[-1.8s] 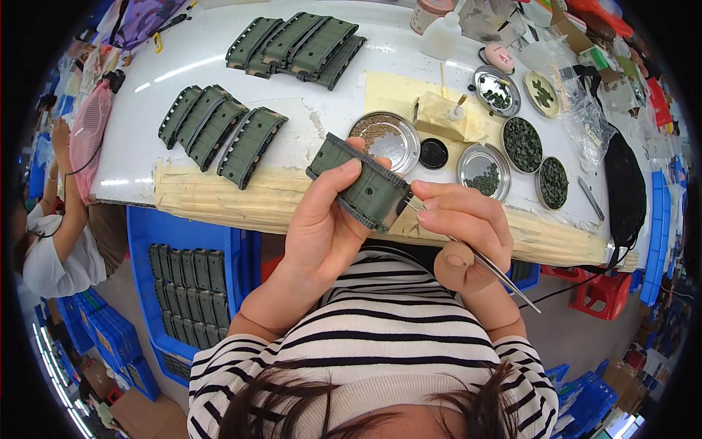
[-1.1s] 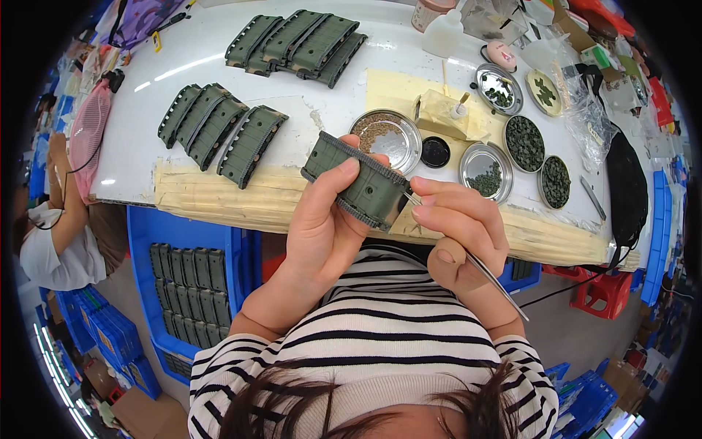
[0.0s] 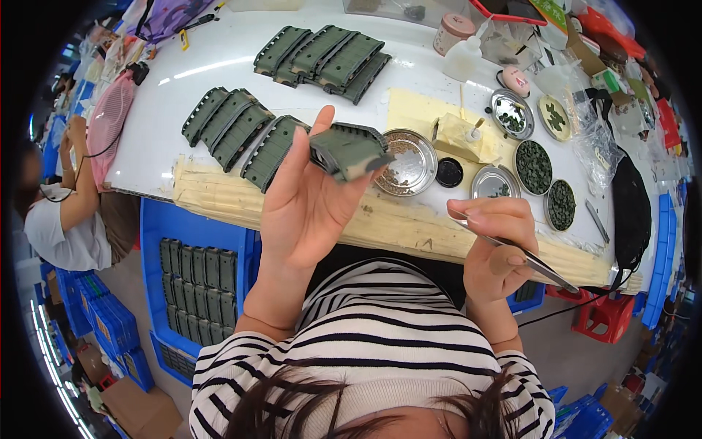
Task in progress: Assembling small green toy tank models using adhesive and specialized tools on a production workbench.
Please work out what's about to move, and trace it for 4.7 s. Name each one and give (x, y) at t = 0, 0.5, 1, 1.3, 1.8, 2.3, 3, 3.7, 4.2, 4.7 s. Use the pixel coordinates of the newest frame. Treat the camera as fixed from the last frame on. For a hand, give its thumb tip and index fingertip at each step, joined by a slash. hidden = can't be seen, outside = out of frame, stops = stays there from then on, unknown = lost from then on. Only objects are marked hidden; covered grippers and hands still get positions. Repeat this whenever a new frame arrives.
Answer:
green toy tank hull: (349, 151) (359, 139) (327, 166) (332, 163) (378, 189) (396, 197) (399, 199) (377, 168) (365, 170) (375, 174)
metal tweezers: (518, 254) (491, 269) (466, 182) (449, 177) (484, 225) (481, 236) (486, 233) (520, 200) (503, 198) (500, 247)
left hand: (296, 139)/(346, 113) (310, 129)/(373, 129) (320, 164)/(328, 127) (328, 162)/(321, 122) (369, 163)/(386, 183) (383, 166)/(403, 187) (384, 167)/(406, 187) (384, 174)/(359, 120) (368, 168)/(363, 126) (365, 163)/(381, 142)
right hand: (513, 261)/(473, 218) (438, 260)/(442, 227) (422, 178)/(420, 175) (408, 176)/(410, 171) (405, 216)/(410, 187) (417, 221)/(421, 190) (419, 217)/(419, 188) (486, 177)/(475, 177) (466, 179)/(464, 177) (450, 231)/(436, 219)

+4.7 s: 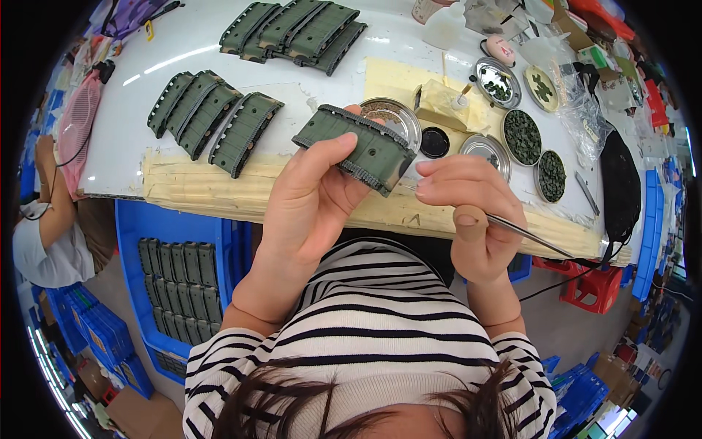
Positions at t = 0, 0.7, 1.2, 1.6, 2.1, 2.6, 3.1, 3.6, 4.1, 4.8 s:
green toy tank hull: (354, 148) (353, 147) (347, 145) (347, 146) (348, 147) (350, 146) (366, 145) (371, 146) stops
metal tweezers: (499, 222) (483, 214) (491, 205) (490, 202) (488, 201) (483, 211) (465, 250) (466, 251) (465, 251) (502, 261)
right hand: (442, 206)/(426, 194) (426, 199)/(413, 186) (427, 191)/(414, 182) (423, 191)/(413, 183) (421, 188)/(412, 180) (426, 189)/(414, 180) (422, 233)/(409, 203) (410, 241)/(409, 202) (404, 242)/(408, 203) (458, 269)/(447, 210)

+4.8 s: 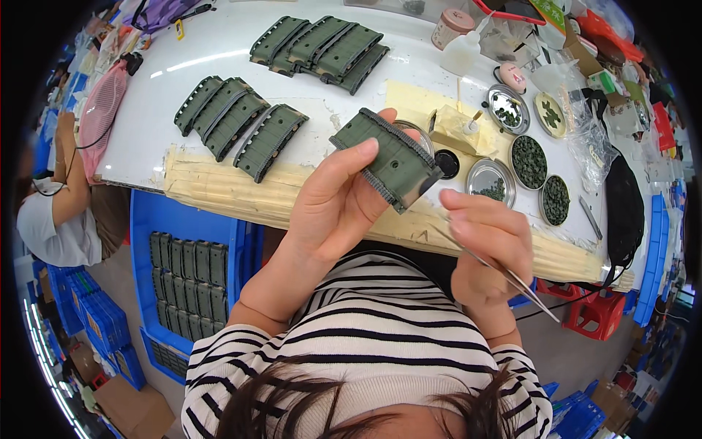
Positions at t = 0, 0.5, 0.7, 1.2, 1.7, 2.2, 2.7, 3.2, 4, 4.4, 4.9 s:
green toy tank hull: (386, 159) (367, 102) (372, 102) (370, 124) (400, 213) (397, 205) (390, 182) (415, 203) (420, 210) stops
metal tweezers: (499, 272) (514, 263) (512, 262) (544, 253) (545, 169) (552, 167) (565, 197) (531, 243) (511, 240) (500, 252) (487, 257)
left hand: (359, 141)/(390, 114) (309, 92)/(388, 102) (314, 90)/(391, 107) (339, 116)/(361, 90) (391, 215)/(390, 178) (379, 207)/(380, 182) (376, 189)/(381, 159) (407, 215)/(403, 181) (412, 229)/(403, 191) stops
right hand: (459, 277)/(453, 225) (511, 275)/(473, 218) (507, 265)/(468, 212) (524, 214)/(506, 180) (537, 165)/(537, 155) (540, 162)/(542, 156) (535, 165)/(535, 152) (484, 200)/(490, 186) (468, 196)/(478, 182) (467, 197)/(480, 181) (465, 200)/(469, 183)

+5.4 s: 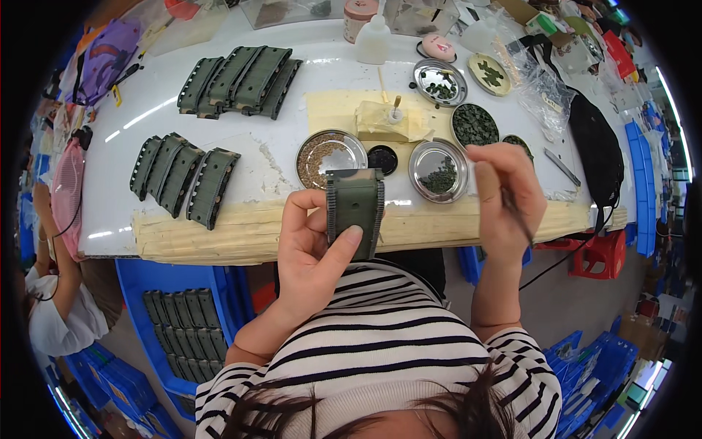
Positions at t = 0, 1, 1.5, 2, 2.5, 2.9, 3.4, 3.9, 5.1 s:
green toy tank hull: (354, 212) (347, 215) (355, 219) (349, 216) (351, 214) (343, 210) (339, 209) (349, 216) (361, 221)
metal tweezers: (513, 209) (520, 162) (541, 173) (545, 189) (461, 231) (441, 253) (430, 268) (435, 267) (412, 263)
left hand: (354, 231)/(337, 197) (348, 223)/(346, 182) (356, 232)/(354, 190) (352, 227)/(340, 174) (361, 222)/(376, 216) (355, 216)/(367, 209) (349, 216)/(356, 222) (361, 223)/(358, 188) (363, 238)/(356, 170)
right hand: (476, 162)/(475, 148) (527, 158)/(526, 153) (529, 162)/(529, 149) (518, 167)/(518, 156) (399, 207)/(393, 192) (381, 212)/(371, 197) (374, 225)/(363, 207) (391, 212)/(393, 200) (390, 206)/(380, 183)

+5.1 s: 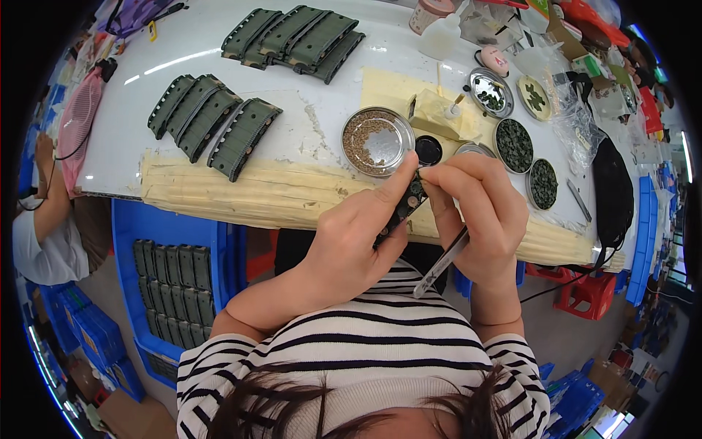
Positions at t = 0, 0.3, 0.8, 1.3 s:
green toy tank hull: (403, 204) (403, 204) (401, 203) (386, 200)
metal tweezers: (448, 256) (448, 261) (483, 255) (475, 257)
left hand: (396, 222)/(414, 152) (398, 220)/(414, 151) (401, 222)/(407, 158) (379, 220)/(379, 165)

